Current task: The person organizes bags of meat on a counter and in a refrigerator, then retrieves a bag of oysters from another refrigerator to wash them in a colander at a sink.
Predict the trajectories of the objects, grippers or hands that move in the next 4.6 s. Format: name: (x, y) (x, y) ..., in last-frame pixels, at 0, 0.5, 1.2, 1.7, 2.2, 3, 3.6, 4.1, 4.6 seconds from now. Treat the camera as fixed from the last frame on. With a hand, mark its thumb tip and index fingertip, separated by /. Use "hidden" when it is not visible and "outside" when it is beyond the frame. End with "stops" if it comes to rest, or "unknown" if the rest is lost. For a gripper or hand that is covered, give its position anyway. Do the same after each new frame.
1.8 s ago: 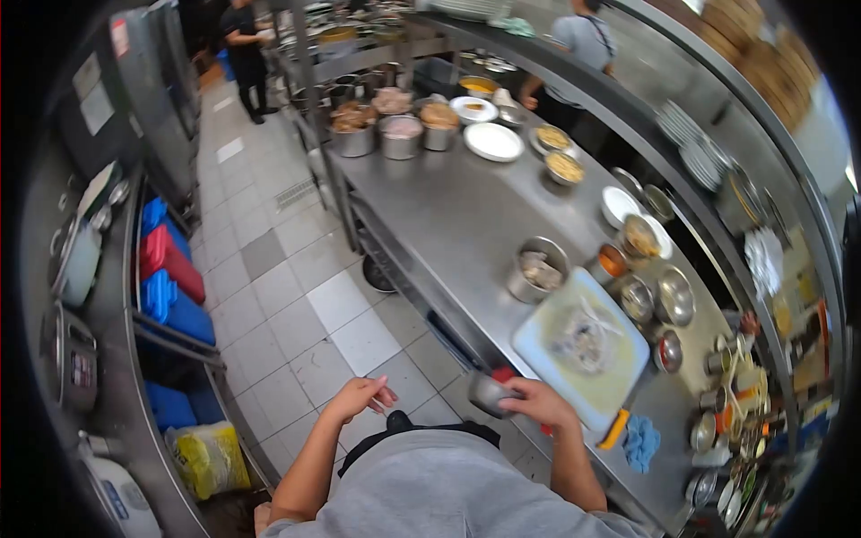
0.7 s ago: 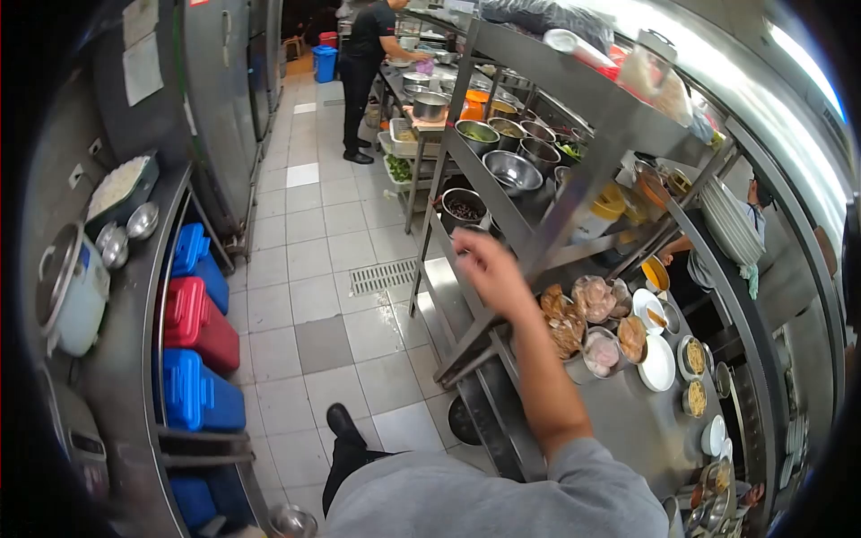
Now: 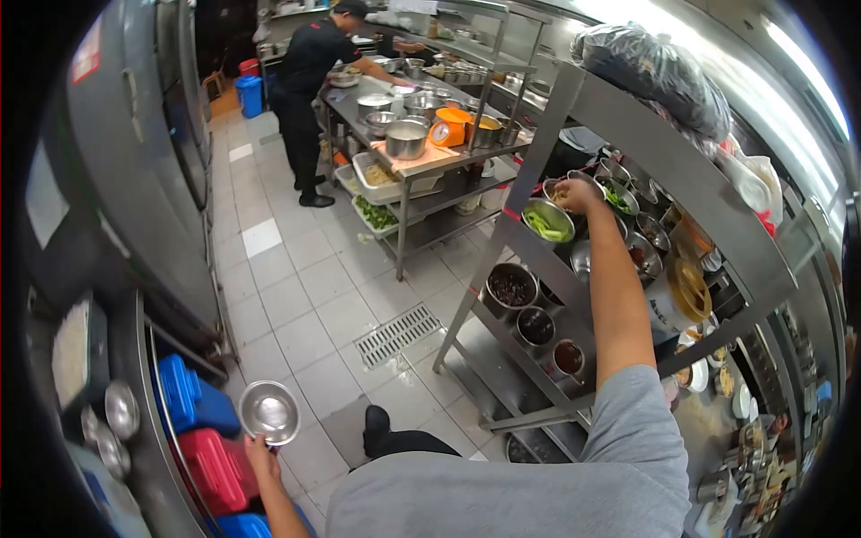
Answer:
small steel mixing bowl: (269, 413) (333, 296) (399, 202) (424, 187) (477, 174) (512, 149) (528, 146) stops
handful of shredded ginger: hidden hidden (569, 187) (423, 187) (473, 175) (510, 149) (527, 146) stops
left hand: (263, 435)/(258, 428) (313, 303)/(312, 299) (383, 197)/(389, 199) (413, 182)/(415, 183) (465, 169)/(468, 169) (502, 144)/(503, 144) (521, 140)/(519, 140) (524, 137)/(522, 136) (517, 137)/(515, 136)
right hand: (558, 203)/(557, 193) (566, 181)/(570, 172) (577, 175)/(587, 172) (439, 175)/(440, 173) (487, 155)/(486, 153) (588, 169)/(597, 176) (595, 175)/(605, 179) (599, 169)/(603, 175) (609, 174)/(608, 176)

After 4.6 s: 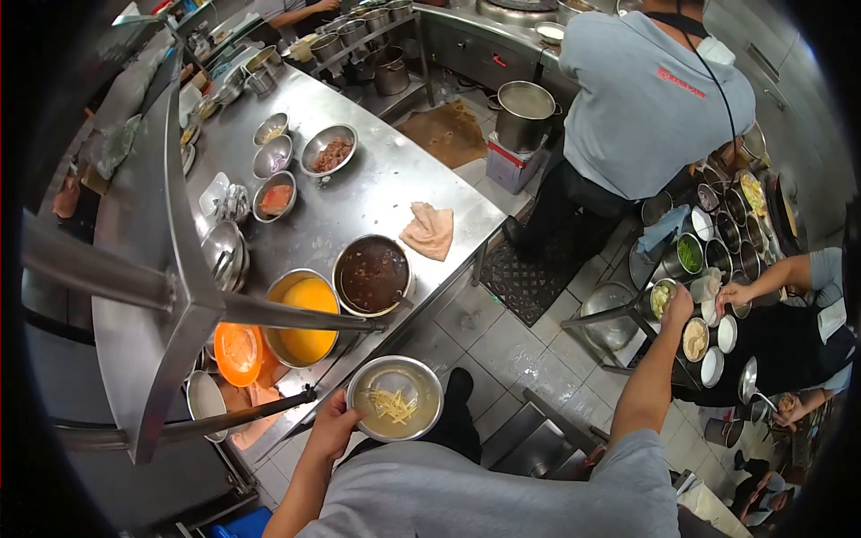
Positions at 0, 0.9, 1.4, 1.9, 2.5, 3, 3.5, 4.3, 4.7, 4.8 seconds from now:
small steel mixing bowl: (394, 398) (249, 510) (178, 499) (181, 487) (176, 501) (177, 499) (157, 478) (129, 448) (137, 448) (141, 447)
handful of shredded ginger: (393, 405) (255, 519) (183, 503) (183, 485) (176, 498) (177, 495) (157, 477) (130, 449) (139, 450) (143, 449)
handful of chopped scallion: (671, 299) outside (164, 504) (170, 486) (165, 500) (164, 497) (146, 478) (119, 447) (127, 448) (131, 446)
grey refrigerator door: (134, 484) (134, 484) (134, 484) (134, 484) (134, 484) (134, 484) (134, 484) (106, 460) (97, 450) (99, 450)
left hand: (365, 410)/(363, 398) (231, 505)/(232, 498) (180, 510)/(179, 507) (186, 498)/(188, 493) (178, 503)/(180, 500) (178, 500)/(181, 499) (158, 486)/(161, 483) (129, 458)/(131, 454) (139, 460)/(139, 455) (143, 460)/(144, 456)
right hand: (678, 283)/(673, 283) (214, 536)/(210, 529) (161, 493)/(163, 494) (133, 440)/(134, 437) unknown

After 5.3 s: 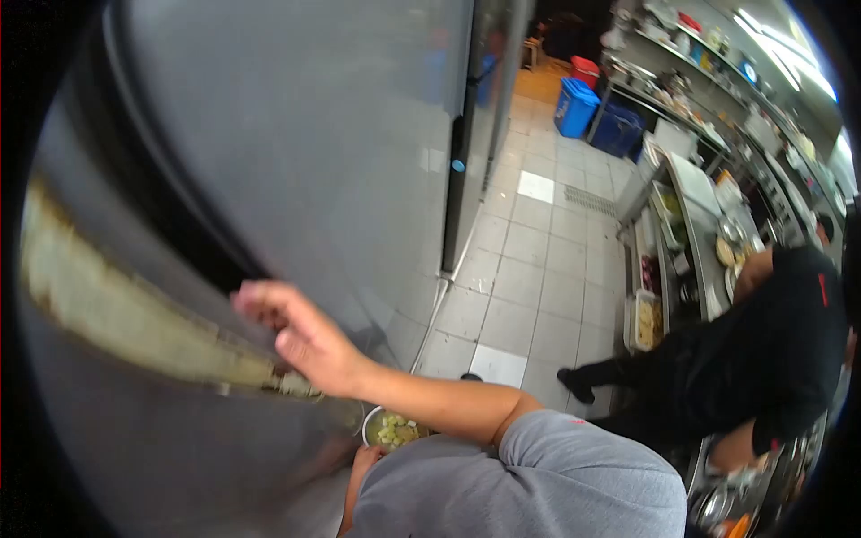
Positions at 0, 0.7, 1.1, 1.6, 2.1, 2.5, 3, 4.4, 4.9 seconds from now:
small steel mixing bowl: (394, 428) hidden hidden hidden hidden hidden hidden (473, 529) (455, 503)
handful of shredded ginger: hidden hidden hidden hidden hidden hidden hidden (471, 520) (452, 492)
handful of chopped scallion: (391, 429) hidden hidden hidden hidden hidden hidden (474, 531) (454, 506)
grey refrigerator door: (148, 410) outside outside outside outside outside outside (348, 522) (286, 486)
green bag of oysters: hidden hidden hidden hidden hidden (350, 408) (347, 417) (513, 417) (507, 428)
left hand: (384, 447)/(386, 443) (436, 494)/(431, 491) (465, 514)/(460, 511) (488, 527)/(483, 524) (482, 534)/(478, 533) outside outside (482, 522)/(479, 529) (464, 492)/(460, 502)
right hand: (270, 352)/(247, 302) (408, 436)/(359, 445) (413, 419)/(402, 421) (383, 412)/(370, 408) (355, 415)/(346, 414) (353, 409)/(352, 393) (346, 408)/(347, 407) (512, 410)/(515, 410) (502, 433)/(506, 432)

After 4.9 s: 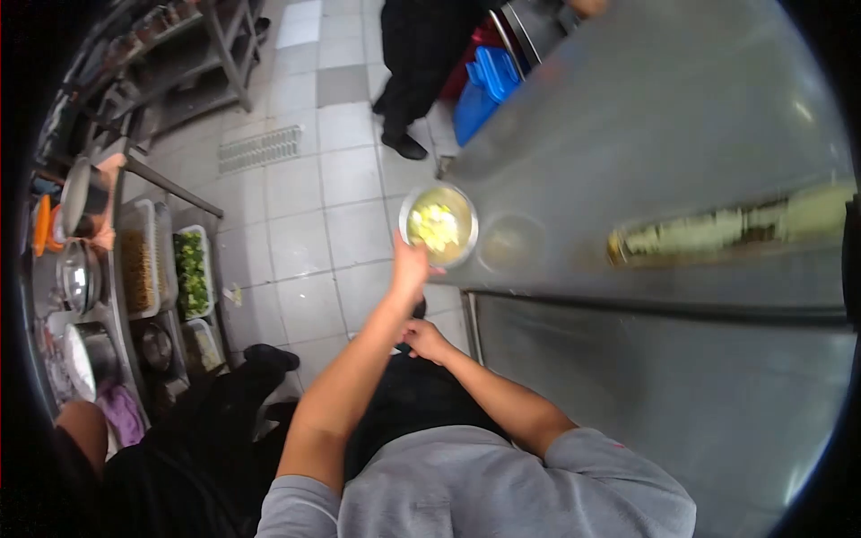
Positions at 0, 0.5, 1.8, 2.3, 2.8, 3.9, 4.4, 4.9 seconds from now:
small steel mixing bowl: (439, 225) (526, 179) outside outside outside outside stops
handful of shredded ginger: (437, 235) (518, 213) outside outside outside hidden hidden hidden
handful of chopped scallion: (433, 219) (525, 181) outside outside outside outside stops
grey refrigerator door: (659, 168) (677, 141) hidden hidden hidden hidden hidden hidden
green bag of oysters: (401, 346) hidden (354, 7) outside hidden outside outside outside
left hand: (424, 243)/(414, 224) (491, 210)/(494, 206) outside outside outside outside outside outside
right hand: (403, 337)/(398, 340) (444, 269)/(443, 268) (357, 7)/(353, 8) outside outside outside outside outside

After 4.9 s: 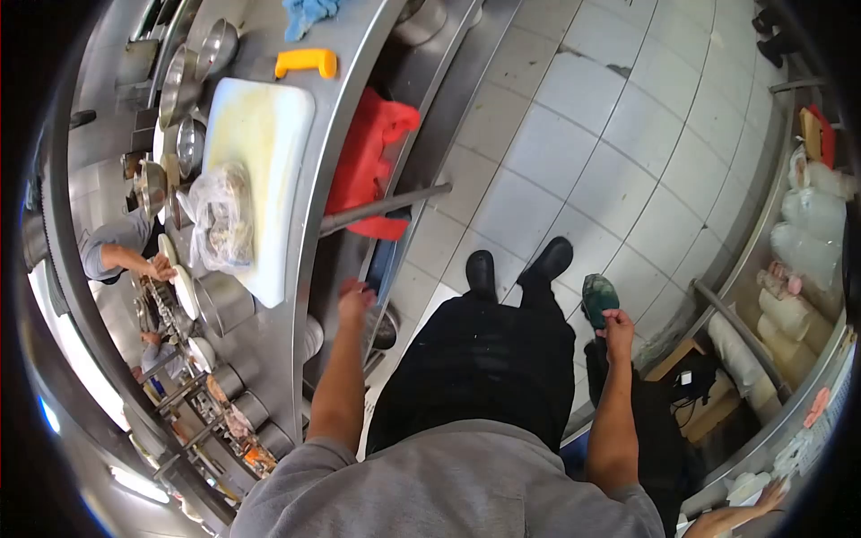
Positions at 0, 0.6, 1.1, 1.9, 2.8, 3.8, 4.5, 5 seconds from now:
green bag of oysters: (600, 300) (556, 300) (519, 299) (493, 254) (578, 326) (586, 257) (704, 86) (734, 11)
left hand: (359, 283)/(357, 277) (297, 356)/(283, 360) (293, 357)/(292, 349) (300, 359)/(303, 352) (394, 375)/(395, 368) (310, 322)/(321, 301) outside outside
right hand: (608, 314)/(604, 313) (562, 312)/(561, 311) (523, 304)/(522, 305) (495, 258)/(493, 260) (578, 327)/(578, 328) (614, 276)/(607, 279) (724, 208)/(716, 213) (756, 27)/(750, 24)

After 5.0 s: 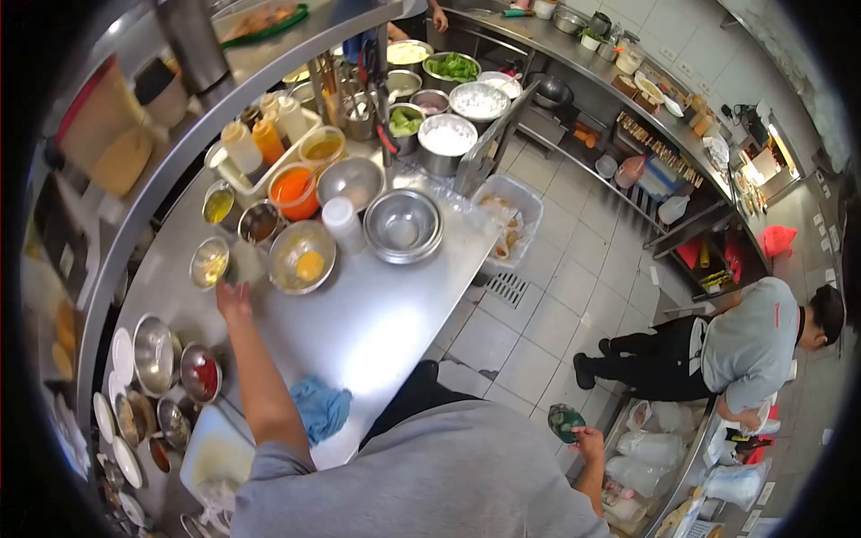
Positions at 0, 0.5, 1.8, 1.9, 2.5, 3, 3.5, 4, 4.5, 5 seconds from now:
green bag of oysters: (566, 422) (589, 367) (639, 184) (637, 175) (610, 115) (602, 43) (615, 44) (589, 41) stops
empty shiny steel bowl: (401, 223) (401, 223) (398, 229) (401, 228) (484, 219) (562, 108) (572, 45) (574, 46) (491, 3) (554, 31)
left hand: (219, 281)/(223, 280) (403, 238)/(376, 235) (389, 253)/(383, 262) (396, 252)/(389, 261) (486, 224)/(476, 234) (564, 109)/(559, 109) (565, 36)/(563, 39) (567, 37)/(566, 40) (498, 1)/(499, 1) (549, 21)/(547, 25)
right hand: (578, 432)/(573, 432) (600, 369)/(596, 368) (642, 183)/(640, 184) (640, 175)/(638, 177) (617, 113)/(615, 115) (611, 45)/(608, 43) (624, 44)/(622, 42) (598, 42)/(597, 40) stops

